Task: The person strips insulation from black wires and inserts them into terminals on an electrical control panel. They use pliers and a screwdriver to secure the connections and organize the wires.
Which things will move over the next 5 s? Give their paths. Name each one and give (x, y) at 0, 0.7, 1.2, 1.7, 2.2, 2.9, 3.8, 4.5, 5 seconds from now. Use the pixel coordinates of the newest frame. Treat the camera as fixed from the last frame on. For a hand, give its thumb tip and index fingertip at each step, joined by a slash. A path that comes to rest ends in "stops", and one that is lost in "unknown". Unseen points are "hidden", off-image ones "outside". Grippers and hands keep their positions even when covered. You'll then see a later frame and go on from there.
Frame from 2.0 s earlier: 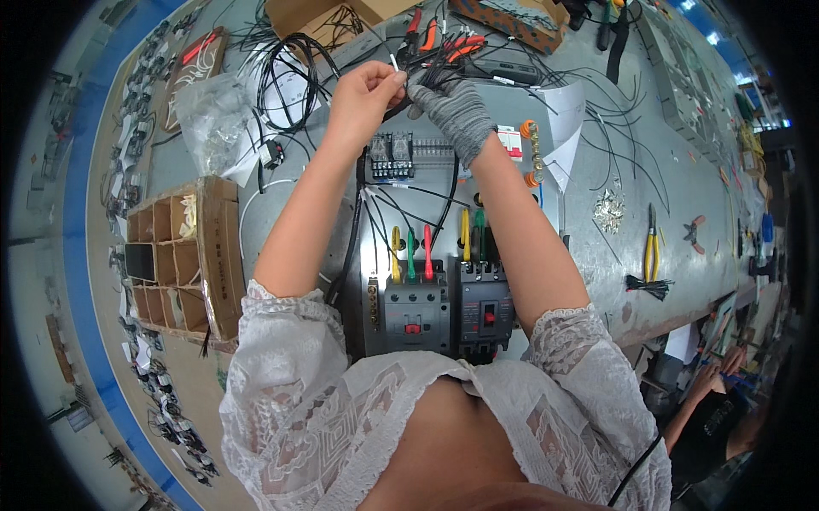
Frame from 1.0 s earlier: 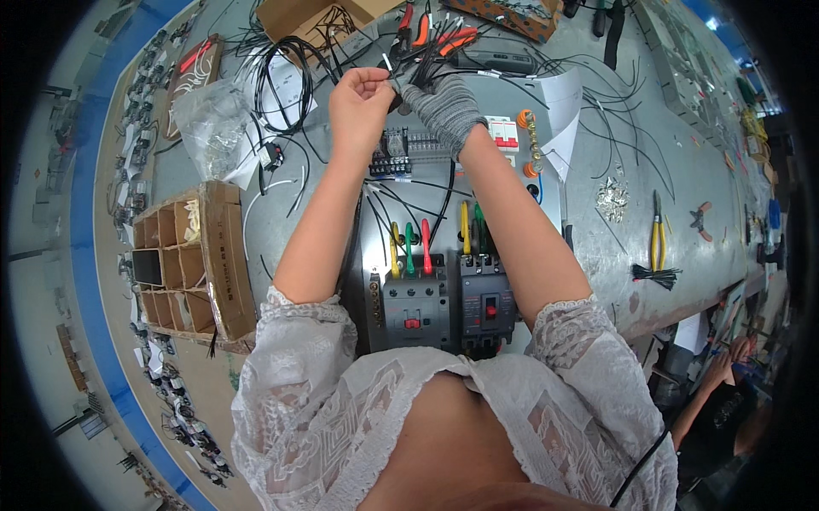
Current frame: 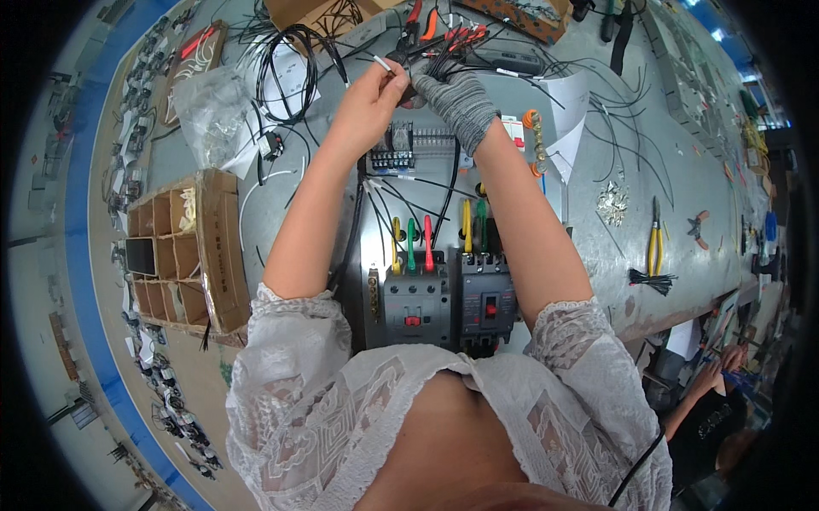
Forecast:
black wire harness with white sleeves: (402, 93) (398, 89) (401, 100) (406, 104) (388, 104) (398, 109) (393, 115) (396, 119) (402, 119)
thin black wire with white sleeves: hidden hidden hidden hidden hidden hidden (591, 67) (630, 75) (649, 78)
left hand: (405, 78)/(403, 84) (403, 82)/(402, 80) (408, 93)/(403, 94) (406, 103)/(404, 101) (394, 101)/(393, 94) (402, 106)/(403, 100) (396, 118)/(394, 111) (396, 119)/(395, 112) (403, 122)/(403, 115)
right hand: (410, 73)/(408, 75) (415, 80)/(413, 86) (418, 112)/(420, 106) (428, 108)/(426, 97) (407, 97)/(409, 93) (616, 100)/(618, 94) (545, 72)/(543, 63) (608, 41)/(603, 35) (624, 44)/(612, 27)

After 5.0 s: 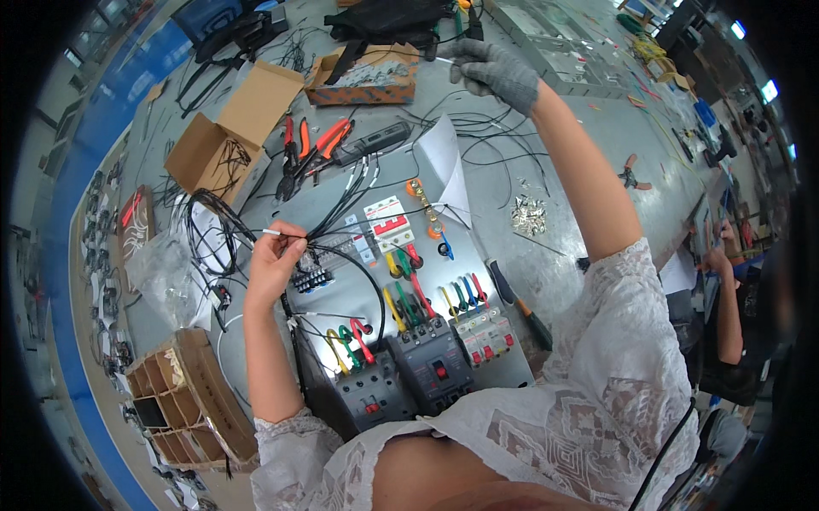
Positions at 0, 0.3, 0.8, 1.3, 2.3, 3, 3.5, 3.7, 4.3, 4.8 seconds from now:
thin black wire with white sleeves: (496, 84) (480, 136) hidden hidden hidden hidden hidden hidden hidden hidden
thin black wire with white sleeves: hidden hidden (429, 98) (443, 85) (453, 83) hidden hidden hidden hidden hidden
pair of thin black wires with white sleeves: hidden hidden hidden hidden hidden (426, 125) (432, 111) (457, 100) (485, 83) (517, 90)
right hand: (459, 68)/(443, 58) (537, 120)/(523, 115) (418, 92)/(427, 86) (422, 82)/(426, 82) (435, 76)/(431, 75) (388, 152)/(391, 143) (399, 119)/(400, 104) (422, 101)/(426, 92) (451, 77)/(453, 77) (499, 55)/(507, 46)

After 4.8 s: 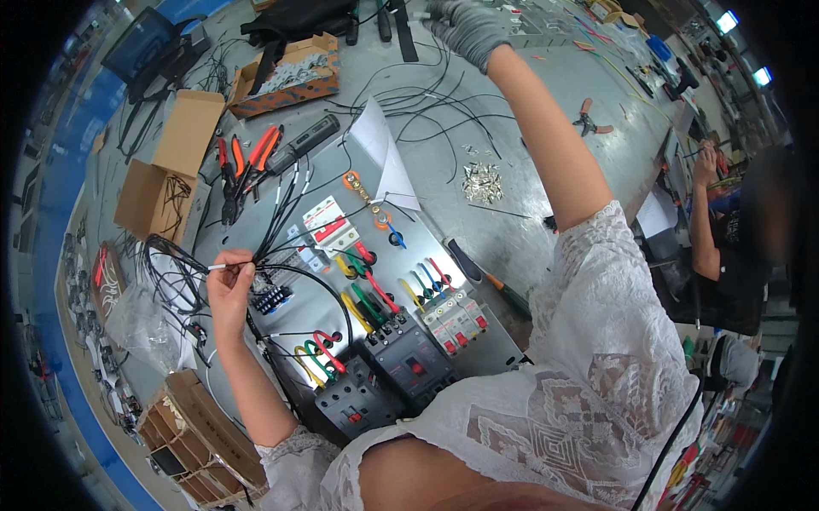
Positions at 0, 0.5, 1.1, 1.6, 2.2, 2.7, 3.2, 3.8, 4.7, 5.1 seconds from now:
thin black wire with white sleeves: hidden hidden hidden hidden hidden (448, 84) (465, 78) (463, 123) (272, 228) (269, 228)
pair of thin black wires with white sleeves: (448, 54) (442, 84) (442, 83) (442, 83) (442, 83) hidden hidden hidden hidden hidden
left hand: (253, 267)/(248, 262) (259, 261)/(254, 258) (251, 264)/(246, 261) (253, 264)/(247, 261) (254, 264)/(249, 259) (257, 262)/(252, 257) (253, 265)/(249, 260) (252, 267)/(250, 263) (261, 249)/(261, 252) (260, 247)/(263, 250)
right hand: (425, 21)/(433, 9) (452, 73)/(453, 70) (497, 47)/(496, 45) (491, 100)/(491, 98) (488, 88)/(487, 85) (442, 87)/(447, 80) (495, 64)/(497, 58) (511, 121)/(510, 116) (273, 235)/(266, 228) (270, 230)/(270, 223)

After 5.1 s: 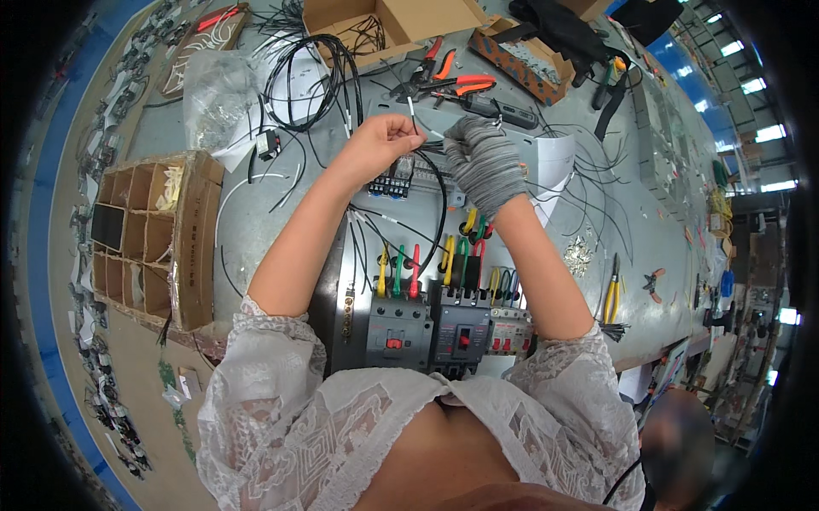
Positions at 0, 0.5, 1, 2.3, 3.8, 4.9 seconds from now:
thin black wire with white sleeves: (450, 138) (433, 140) (432, 144) (420, 137) (412, 137) (408, 133)
left hand: (420, 141)/(418, 145) (421, 139)/(421, 139) (423, 143)/(422, 141) (427, 145)/(425, 143) (409, 139)/(415, 134) (408, 134)/(412, 124)
right hand: (451, 140)/(453, 135) (433, 150)/(437, 141) (441, 155)/(442, 144) (381, 73)/(388, 71) (426, 145)/(431, 137) (420, 140)/(421, 128)

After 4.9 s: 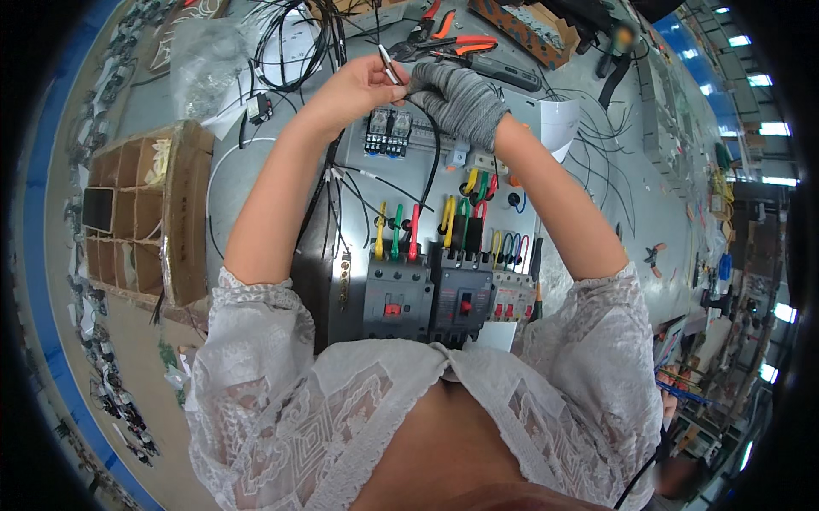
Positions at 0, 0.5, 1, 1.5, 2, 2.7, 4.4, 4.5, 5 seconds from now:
black wire harness with white sleeves: (402, 96) (396, 100) (402, 104) (390, 111) (389, 111) (389, 117) (391, 106) stops
left hand: (403, 90)/(408, 81) (399, 94)/(401, 87) (401, 101)/(403, 90) (401, 116)/(400, 122) (409, 94)/(402, 115) (407, 118)/(407, 111) (385, 108)/(386, 129) (384, 109)/(385, 130) (387, 111)/(402, 112)
right hand: (416, 97)/(417, 85) (408, 101)/(419, 103) (411, 94)/(418, 103) (404, 105)/(407, 112) (412, 114)/(410, 108) (405, 106)/(409, 125) (526, 138)/(513, 137) (520, 135)/(507, 134) (501, 120)/(489, 122)

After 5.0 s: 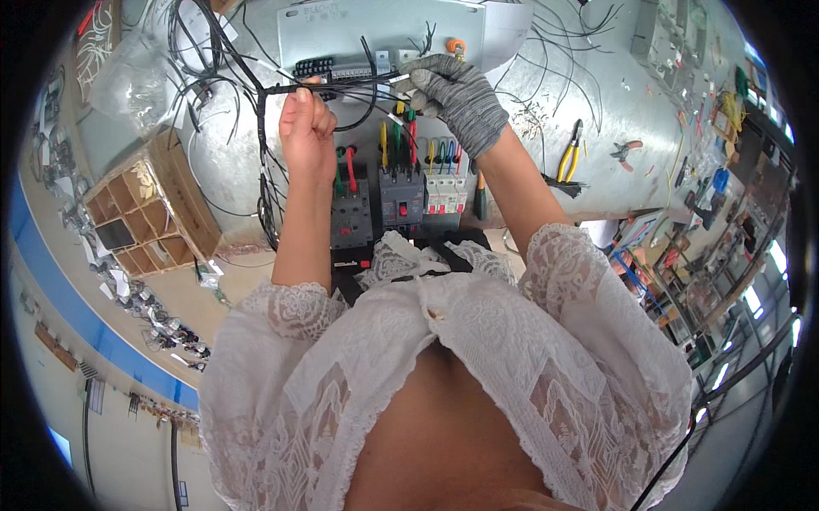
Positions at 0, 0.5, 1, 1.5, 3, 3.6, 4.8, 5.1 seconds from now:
right hand: (415, 72)/(406, 69) (432, 63)/(424, 60) (463, 95)/(464, 89) (429, 62)/(418, 64) (441, 58)/(424, 59) (452, 61)/(429, 57) (429, 81)/(432, 69) (435, 87)/(431, 82)

